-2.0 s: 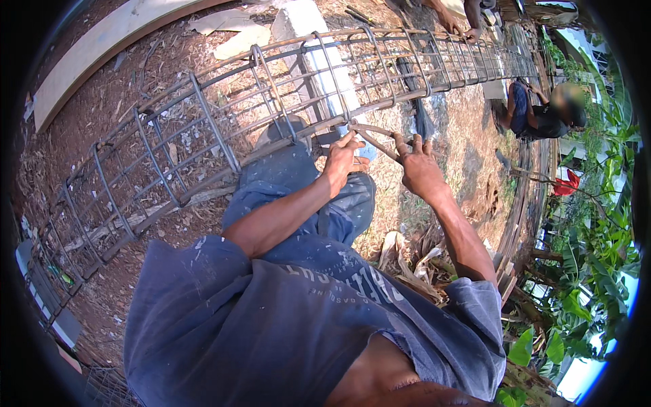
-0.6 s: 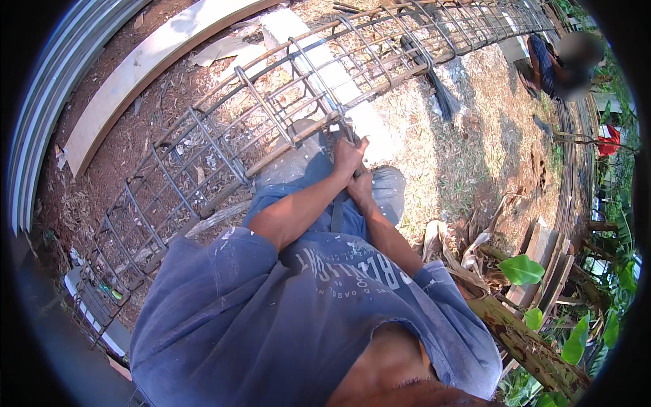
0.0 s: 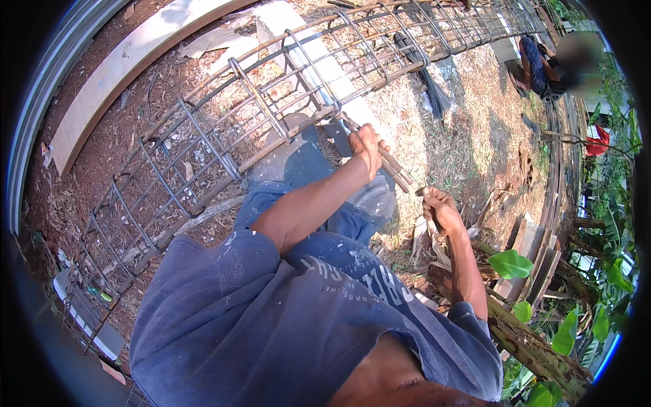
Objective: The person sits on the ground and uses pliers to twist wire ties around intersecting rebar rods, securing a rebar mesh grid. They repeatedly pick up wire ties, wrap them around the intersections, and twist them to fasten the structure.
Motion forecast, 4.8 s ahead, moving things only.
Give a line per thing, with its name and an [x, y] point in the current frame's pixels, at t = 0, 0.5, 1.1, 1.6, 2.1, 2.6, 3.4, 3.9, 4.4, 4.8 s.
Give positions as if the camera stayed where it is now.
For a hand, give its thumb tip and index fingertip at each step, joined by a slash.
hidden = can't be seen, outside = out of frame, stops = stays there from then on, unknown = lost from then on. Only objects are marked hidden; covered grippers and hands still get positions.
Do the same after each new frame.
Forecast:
metal pliers: [382, 158] [370, 151] [364, 158] [364, 151] [350, 141] [364, 153] [359, 172] [412, 116] stops
thin tie wire: hidden hidden hidden hidden hidden hidden [341, 137] [377, 140] [372, 92] [366, 76]
left hand: [368, 124]/[372, 131] [373, 131]/[369, 144] [370, 133]/[363, 146] [370, 128]/[371, 141] [370, 126]/[367, 137] [367, 124]/[362, 129] [350, 134]/[341, 130] [378, 124]/[382, 117] [369, 49]/[358, 41] [374, 47]/[360, 55]
right hand: [435, 180]/[421, 190] [371, 178]/[373, 184] [372, 171]/[358, 178] [355, 191]/[387, 158] [368, 172]/[377, 166] [367, 180]/[380, 165] [371, 183]/[361, 182] [387, 159]/[382, 154] [376, 100]/[372, 94] [369, 88]/[364, 82]

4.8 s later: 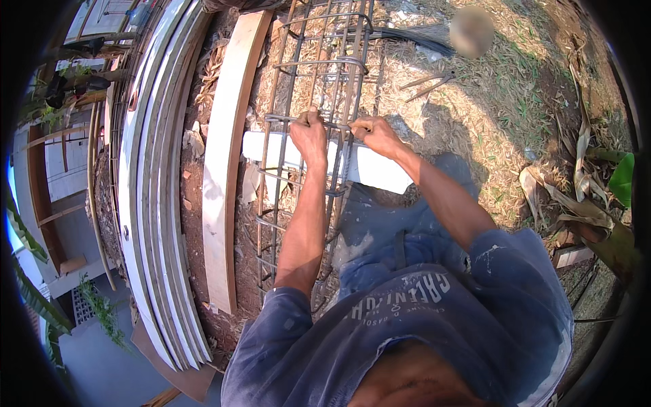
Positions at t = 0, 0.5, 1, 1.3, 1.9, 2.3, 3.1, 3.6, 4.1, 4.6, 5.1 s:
metal pliers: [427, 84] [427, 84] [427, 84] [427, 84] [427, 84] [427, 84] [427, 84] [427, 84] [427, 84] [427, 84] [469, 60]
thin tie wire: [341, 125] [352, 135] [351, 132] [353, 125] [354, 122] [362, 129] [358, 123] [358, 135] [359, 147] [349, 153] [353, 135]
left hand: [312, 107]/[316, 120] [356, 155]/[352, 145] [346, 141]/[354, 132] [345, 126]/[345, 122] [342, 121]/[343, 118] [352, 118]/[353, 122] [351, 122]/[350, 124] [346, 133]/[344, 134] [341, 132]/[340, 143] [341, 144]/[342, 152] [348, 124]/[346, 127]
right hand: [355, 128]/[350, 125] [353, 135]/[351, 123] [357, 130]/[364, 122] [364, 126]/[369, 120] [355, 122]/[363, 118] [375, 126]/[378, 128] [423, 93]/[429, 94] [433, 115]/[445, 100] [458, 96]/[463, 97] [438, 96]/[442, 98] [474, 39]/[475, 40]

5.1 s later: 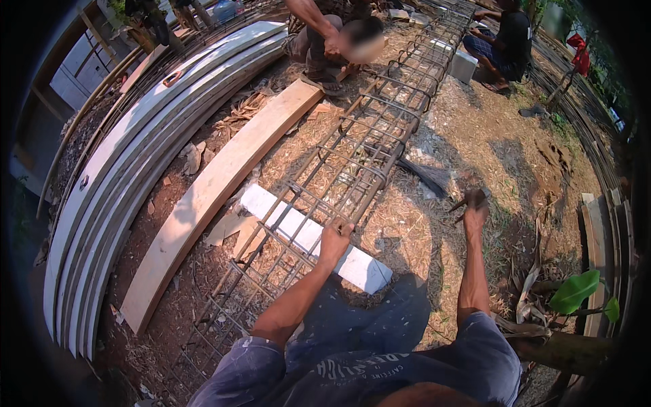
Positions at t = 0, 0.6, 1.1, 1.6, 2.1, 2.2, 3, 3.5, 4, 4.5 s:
metal pliers: [463, 207] [403, 230] [389, 224] [393, 227] [390, 225] [394, 231] [399, 236] [406, 229] [402, 238] [401, 242]
thin tie wire: [351, 234] [370, 224] [368, 227] [370, 227] [370, 228] [371, 230] hidden hidden hidden hidden
left hand: [352, 223]/[347, 226] [370, 227]/[376, 225] [371, 229]/[376, 226] [372, 230]/[377, 226] [373, 229]/[377, 226] [377, 228]/[382, 225] [393, 219]/[396, 220] [390, 214]/[396, 217] [389, 216]/[398, 221] [399, 226]/[400, 237]
right hand: [472, 192]/[472, 193] [413, 240]/[403, 220] [412, 231]/[389, 213] [412, 235]/[392, 216] [418, 231]/[394, 216] [410, 241]/[401, 230] [412, 246]/[415, 237] [424, 252]/[427, 222] [423, 263]/[426, 229] [417, 273]/[424, 266]

